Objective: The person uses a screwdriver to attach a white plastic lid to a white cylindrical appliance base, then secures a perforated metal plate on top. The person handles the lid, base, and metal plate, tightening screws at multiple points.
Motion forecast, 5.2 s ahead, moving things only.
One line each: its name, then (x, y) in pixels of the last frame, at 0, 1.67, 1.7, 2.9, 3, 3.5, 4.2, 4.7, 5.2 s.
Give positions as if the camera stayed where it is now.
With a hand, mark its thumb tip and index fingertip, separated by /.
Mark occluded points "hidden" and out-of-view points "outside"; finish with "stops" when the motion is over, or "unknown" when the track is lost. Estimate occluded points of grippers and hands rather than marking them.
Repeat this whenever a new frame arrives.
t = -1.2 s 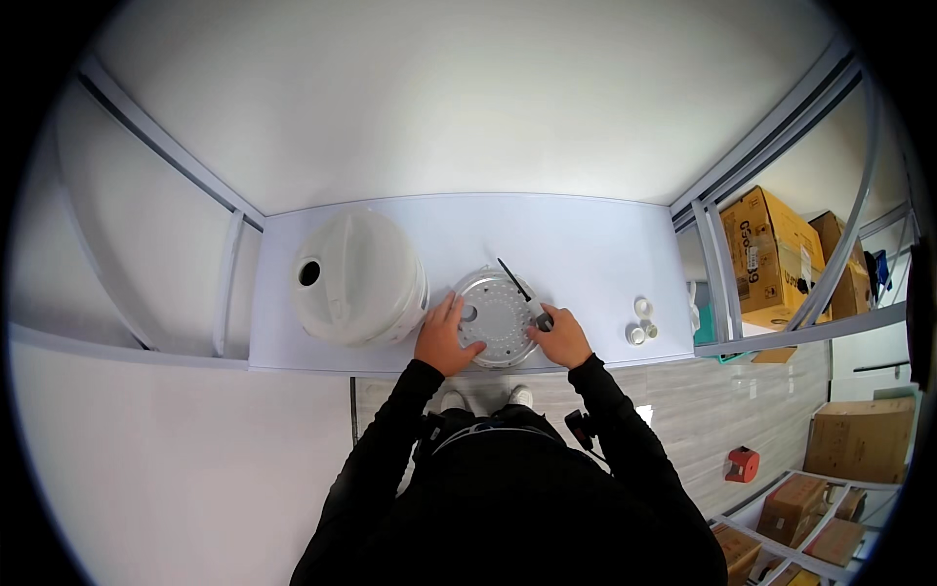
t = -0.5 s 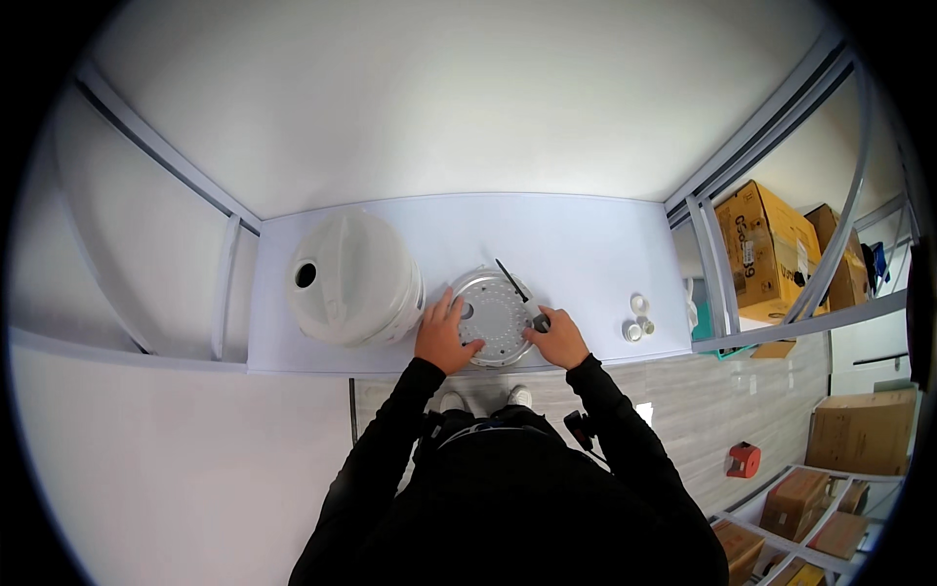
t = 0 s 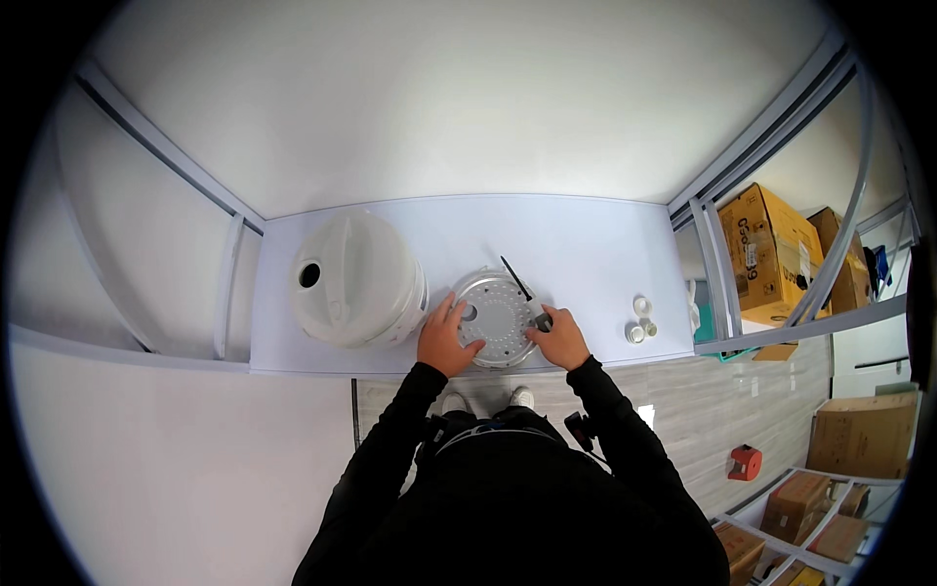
gray-handled screwdriver: (529, 296) (528, 297) (528, 297) (529, 292) (529, 291) (526, 290) (523, 292) (546, 283) (555, 290)
left hand: (479, 344)/(462, 302) (481, 342)/(457, 300) (481, 341)/(457, 300) (473, 342)/(451, 307) (472, 342)/(452, 308) (472, 341)/(451, 306) (479, 344)/(455, 306) (480, 339)/(458, 307) (509, 351)/(507, 349)
right hand: (528, 331)/(542, 307) (529, 332)/(542, 308) (529, 332)/(542, 308) (526, 325)/(542, 301) (526, 325)/(543, 300) (526, 322)/(538, 296) (528, 321)/(536, 298) (543, 317)/(554, 295) (563, 320)/(563, 297)

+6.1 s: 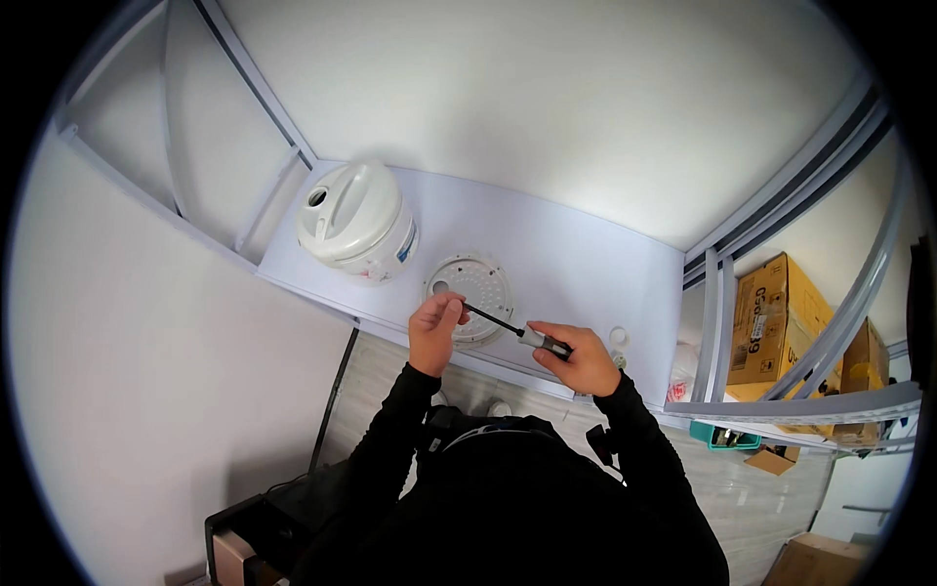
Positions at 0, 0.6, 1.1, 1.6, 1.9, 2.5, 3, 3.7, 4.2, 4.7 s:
gray-handled screwdriver: (523, 334) (541, 316) (536, 320) (500, 337) (493, 335) (482, 324) (475, 325) (472, 326) (473, 327) (516, 304)
left hand: (454, 303)/(461, 298) (460, 312)/(466, 309) (475, 338)/(472, 316) (471, 344)/(475, 337) (473, 343)/(476, 339) (474, 344)/(476, 340) (479, 344)/(477, 341) (480, 345)/(479, 341) (482, 346)/(479, 341) (488, 336)/(485, 329)
right hand: (539, 354)/(532, 325) (580, 317)/(585, 297) (558, 314)/(574, 295) (506, 333)/(526, 315) (499, 331)/(519, 314) (473, 318)/(497, 306) (483, 325)/(490, 310) (476, 328)/(488, 311) (475, 330)/(488, 313) (529, 306)/(543, 295)

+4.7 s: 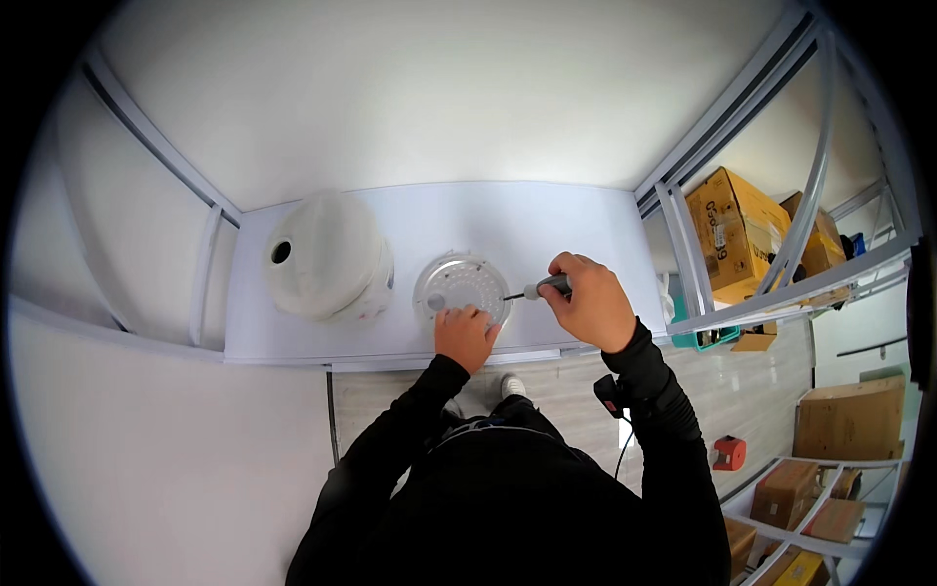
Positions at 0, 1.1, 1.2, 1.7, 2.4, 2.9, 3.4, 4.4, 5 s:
gray-handled screwdriver: (536, 292) (564, 253) (564, 255) (571, 255) (570, 251) (551, 277) (540, 278) (519, 278) (527, 281)
left hand: (494, 330)/(487, 324) (476, 281)/(476, 274) (474, 282)/(475, 276) (483, 282)/(488, 279) (493, 281)/(490, 274) (501, 310)/(495, 300) stops
right hand: (549, 289)/(559, 275) (591, 247)/(593, 235) (591, 248)/(592, 235) (598, 251)/(599, 236) (596, 247)/(595, 230) (560, 276)/(559, 254) (547, 274)/(546, 256) (518, 271)/(514, 245) (515, 275)/(519, 250)

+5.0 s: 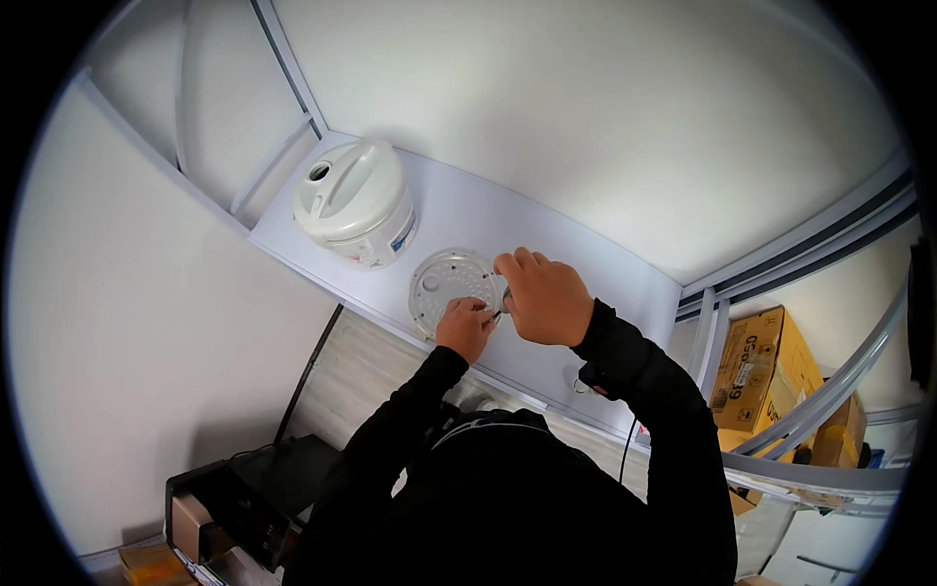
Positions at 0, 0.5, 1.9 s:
gray-handled screwdriver: (505, 303) (503, 306) (544, 286)
left hand: (489, 326)/(492, 315) (488, 324)/(490, 316) (490, 283)/(486, 279)
right hand: (497, 293)/(512, 271) (504, 298)/(516, 273) (571, 302)/(589, 295)

